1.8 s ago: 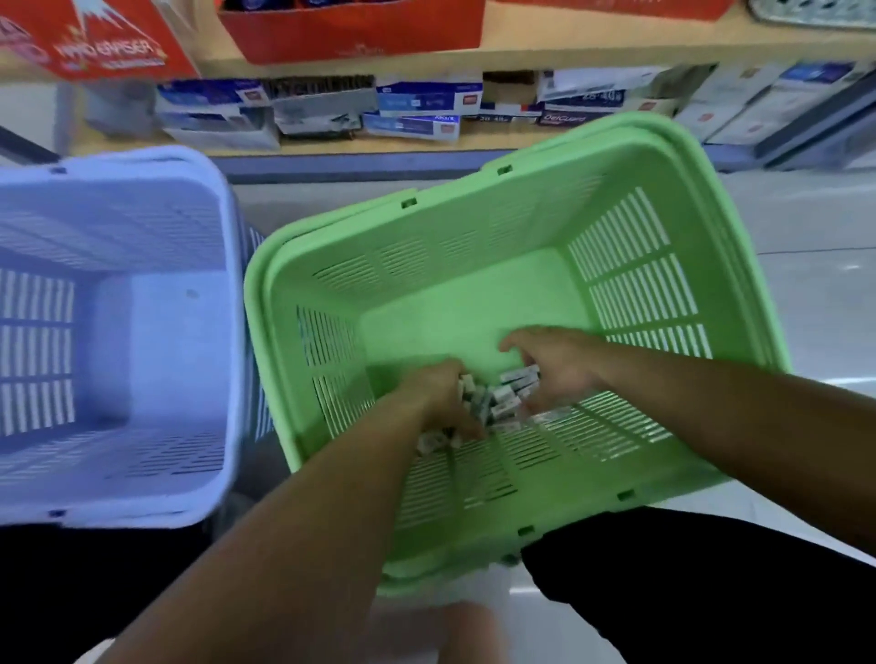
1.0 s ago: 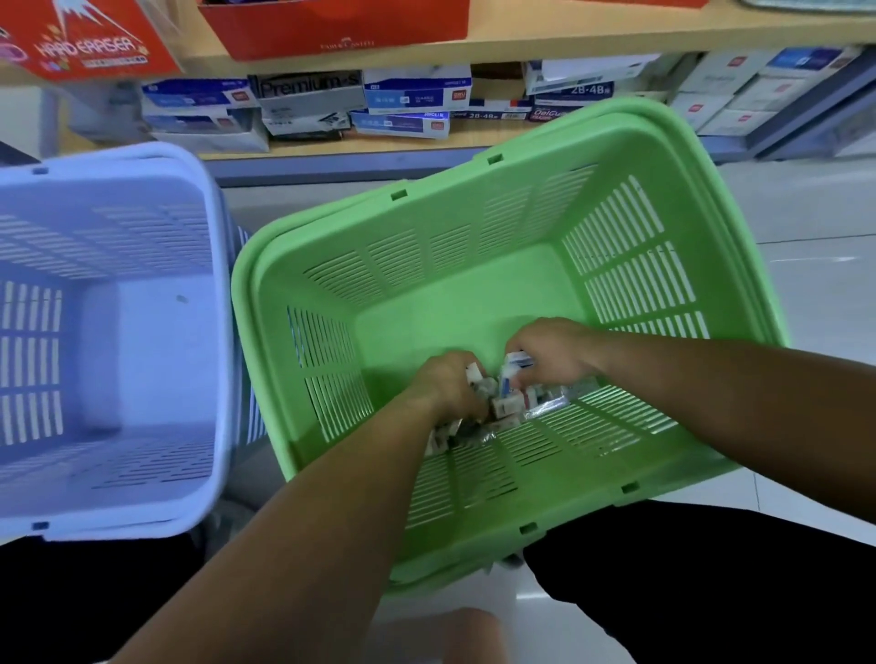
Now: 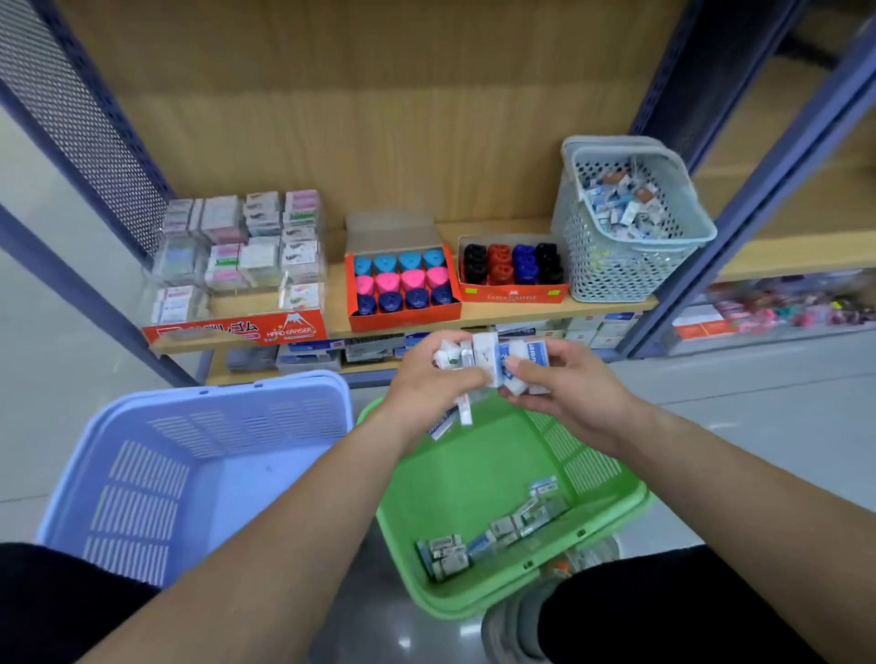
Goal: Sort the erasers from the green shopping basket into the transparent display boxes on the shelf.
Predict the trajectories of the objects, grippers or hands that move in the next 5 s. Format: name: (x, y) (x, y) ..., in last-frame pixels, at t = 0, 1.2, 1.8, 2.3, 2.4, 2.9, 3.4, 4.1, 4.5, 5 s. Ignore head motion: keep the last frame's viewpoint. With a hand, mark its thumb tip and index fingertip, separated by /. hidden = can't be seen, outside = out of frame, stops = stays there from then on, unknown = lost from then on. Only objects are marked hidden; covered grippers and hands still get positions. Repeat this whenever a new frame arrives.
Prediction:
handful of small erasers: (465, 363) (459, 382) (471, 394) (440, 401) (448, 415) (459, 396) (445, 384) (192, 334) (168, 311) (163, 304)
white eraser with blue label: (526, 360) (505, 397) (525, 401) (535, 392) (539, 387) (518, 387) (506, 376) (322, 288) (241, 266) (212, 269)
white eraser with brown picture: hidden hidden hidden hidden hidden hidden hidden (226, 334) (190, 308) (179, 294)
left hand: (491, 378)/(479, 341) (479, 360)/(467, 363) (475, 359)/(474, 368) (461, 379)/(454, 371) (474, 399)/(464, 389) (485, 388)/(466, 374) (472, 372)/(449, 361) (231, 327)/(199, 312) (193, 303)/(163, 296) (178, 294)/(156, 294)
right hand: (506, 364)/(501, 360) (478, 401)/(484, 396) (493, 416)/(503, 398) (502, 413)/(512, 399) (504, 404)/(515, 392) (491, 393)/(494, 378) (480, 389)/(473, 364) (332, 303)/(325, 282) (256, 262)/(250, 258) (223, 259)/(220, 264)

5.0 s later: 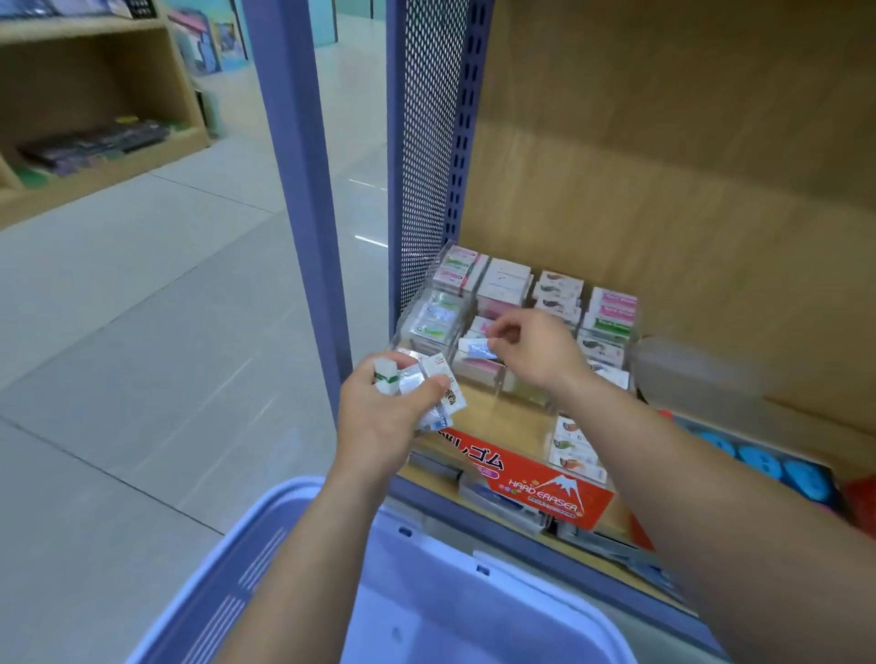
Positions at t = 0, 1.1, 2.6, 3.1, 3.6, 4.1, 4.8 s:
handful of small erasers: (419, 387) (472, 403) (456, 414) (402, 412) (417, 420) (392, 425) (357, 440)
white eraser with brown picture: (445, 383) (567, 392) hidden hidden hidden hidden hidden
white eraser with blue label: hidden (502, 421) (524, 356) (486, 338) stops
lilac wrapped eraser: hidden hidden hidden (418, 415) (441, 409) (461, 377) hidden
white eraser with green stripe: (386, 375) (444, 380) (435, 394) (381, 395) (403, 399) (381, 409) (354, 422)
left hand: (444, 381)/(419, 370) (506, 381)/(484, 374) (482, 396)/(471, 389) (418, 395)/(414, 382) (440, 396)/(442, 378) (415, 413)/(415, 398) (387, 437)/(383, 416)
right hand: (493, 341)/(486, 345) (578, 391)/(598, 378) (530, 359)/(525, 335) (504, 330)/(489, 324) (450, 431)/(447, 389) (481, 380)/(480, 370) (349, 412)/(354, 401)

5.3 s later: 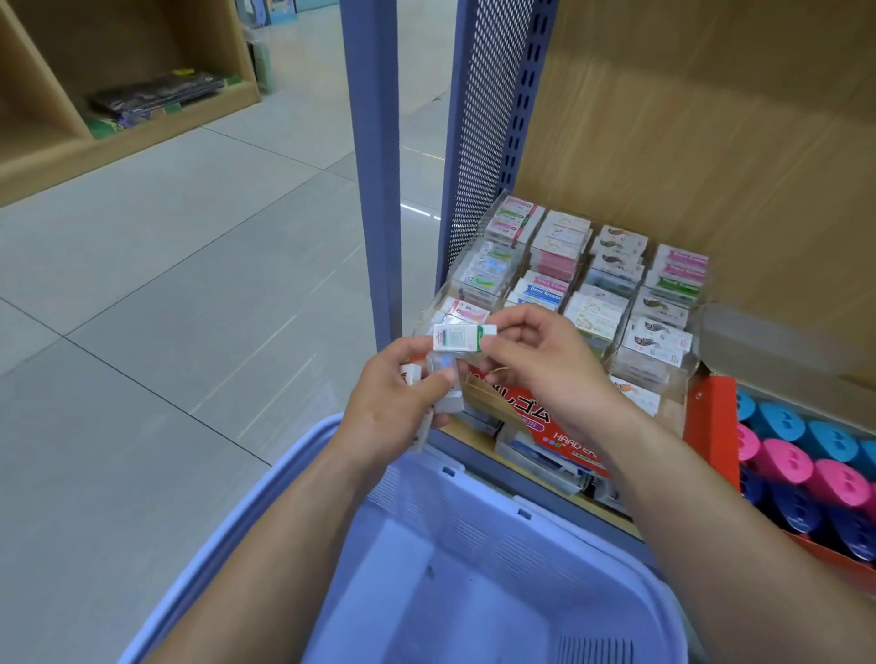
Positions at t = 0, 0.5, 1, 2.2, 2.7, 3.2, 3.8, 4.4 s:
handful of small erasers: (434, 385) (464, 392) (434, 378) (407, 392) (408, 397) (399, 402) (411, 393) hidden
white eraser with green stripe: (464, 337) (497, 349) (516, 339) hidden (457, 321) stops
pale blue wrapped eraser: (445, 376) (481, 395) (446, 374) (437, 358) (486, 344) (464, 302) (456, 304) hidden
white eraser with green label: hidden hidden hidden (413, 415) (416, 419) (408, 419) (422, 407) (638, 424)
white eraser with green picture: hidden hidden hidden hidden hidden hidden (387, 363) (557, 395)
left hand: (455, 369)/(450, 344) (486, 367)/(479, 342) (456, 364)/(450, 347) (438, 357)/(430, 341) (439, 360)/(433, 360) (422, 370)/(419, 357) (426, 359)/(423, 342) (611, 385)/(615, 381)
right hand: (484, 344)/(482, 331) (507, 356)/(512, 330) (521, 333)/(520, 300) (442, 375)/(435, 325) (495, 335)/(478, 314) (471, 291)/(470, 294) (471, 314)/(469, 311) (644, 442)/(642, 409)

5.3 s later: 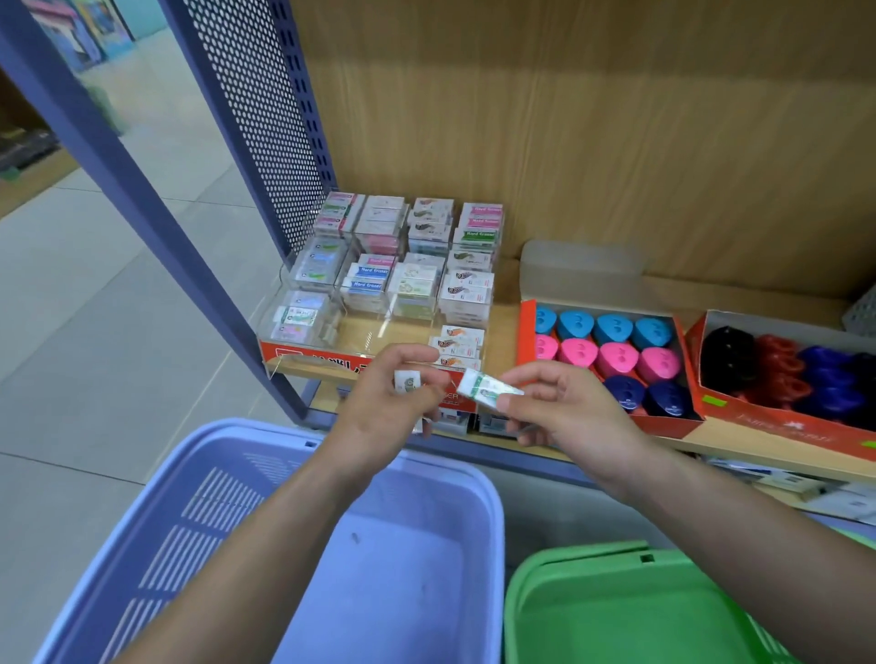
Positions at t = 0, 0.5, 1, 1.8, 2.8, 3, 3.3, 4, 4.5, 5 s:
white eraser with green label: (489, 390) (402, 340) (354, 345) hidden hidden hidden hidden hidden hidden hidden
white eraser with green picture: (407, 383) (313, 385) (257, 379) (329, 355) (448, 346) (448, 342) (449, 341) (458, 344) stops
left hand: (437, 389)/(439, 358) (324, 390)/(317, 367) (265, 388)/(265, 371) (324, 364)/(318, 359) (392, 360)/(398, 350) (391, 359)/(398, 349) (391, 358)/(397, 349) (409, 372)/(410, 341) outside outside
right hand: (496, 404)/(497, 387) (410, 346)/(410, 333) (351, 333)/(348, 342) (337, 357)/(340, 350) (460, 338)/(451, 332) (461, 334)/(451, 336) (442, 352)/(447, 340) (492, 336)/(488, 327) outside outside

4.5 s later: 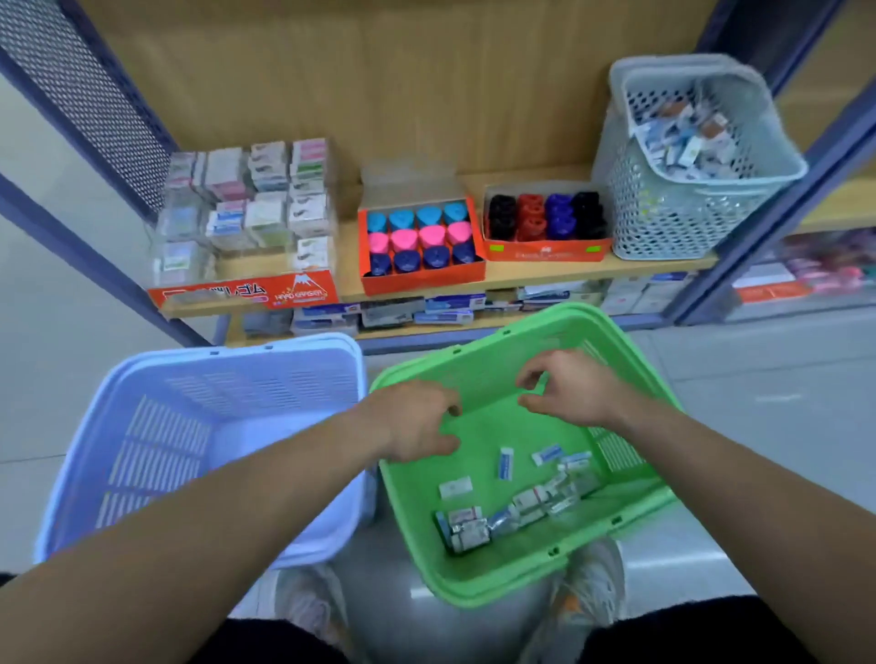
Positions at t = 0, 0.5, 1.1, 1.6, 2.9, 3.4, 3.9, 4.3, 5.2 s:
stack of assorted erasers: (467, 528) (476, 526) (483, 523) (485, 523) (497, 353) (415, 313) (343, 218) (318, 217) (77, 252)
white eraser with pink label: hidden hidden hidden hidden (511, 357) (478, 314) (434, 262) (418, 257) (320, 292)
left hand: (462, 439)/(456, 405) (483, 527)/(467, 462) (481, 550)/(471, 501) (483, 547)/(482, 514) (529, 361)/(491, 327) (468, 332)/(438, 294) (402, 249)/(380, 230) (384, 254)/(353, 221) (197, 270)/(161, 249)
right hand: (519, 399)/(518, 385) (559, 510)/(533, 447) (568, 523)/(556, 483) (568, 523)/(559, 501) (518, 343)/(505, 332) (481, 297)/(469, 292) (439, 247)/(427, 220) (421, 243)/(411, 227) (309, 301)/(305, 290)

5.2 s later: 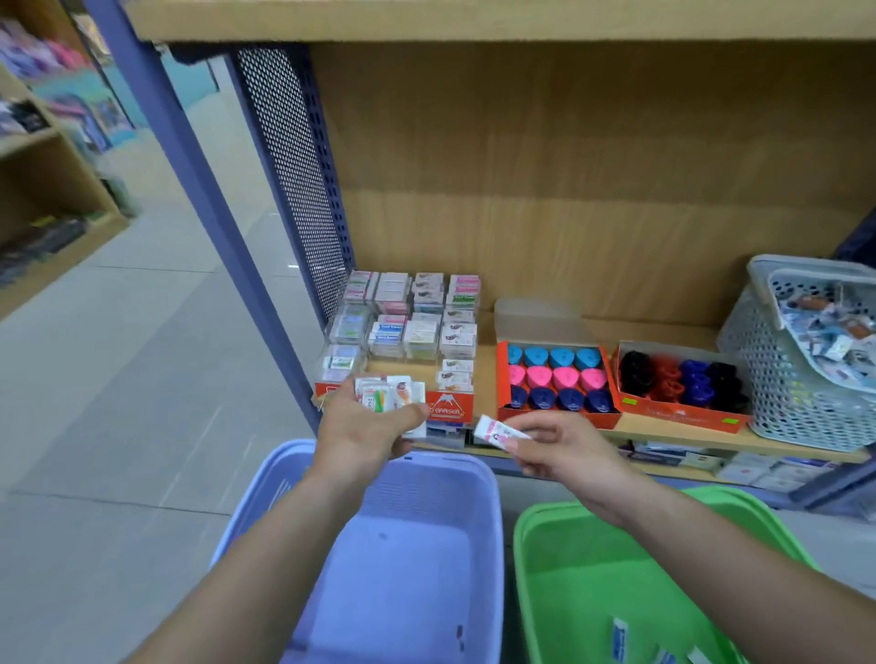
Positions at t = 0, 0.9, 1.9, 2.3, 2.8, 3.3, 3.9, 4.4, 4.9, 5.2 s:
stack of assorted erasers: (390, 401) (303, 396) (330, 370) (348, 366) (349, 378) (356, 371) (380, 361) (368, 357) (335, 387) (315, 398)
white eraser with pink label: (501, 434) (379, 365) hidden hidden (377, 371) stops
white eraser with pale print: hidden hidden (375, 366) (392, 365) (432, 337) (421, 314) stops
lilac wrapped eraser: hidden hidden hidden hidden hidden hidden (399, 356) (409, 358) (417, 370) (388, 359)
left hand: (429, 408)/(402, 384) (329, 406)/(309, 386) (362, 374)/(347, 357) (382, 369)/(364, 350) (380, 389)/(361, 370) (386, 380)/(370, 361) (408, 372)/(392, 351) (399, 365)/(382, 345) (363, 402)/(348, 381) (339, 413)/(328, 393)
right hand: (503, 446)/(498, 434) (386, 358)/(380, 354) (379, 360)/(374, 354) (394, 358)/(395, 349) (433, 339)/(433, 329) (429, 311)/(426, 313) (400, 349)/(393, 343) (418, 358)/(414, 346) (422, 371)/(428, 362) (393, 358)/(392, 350)

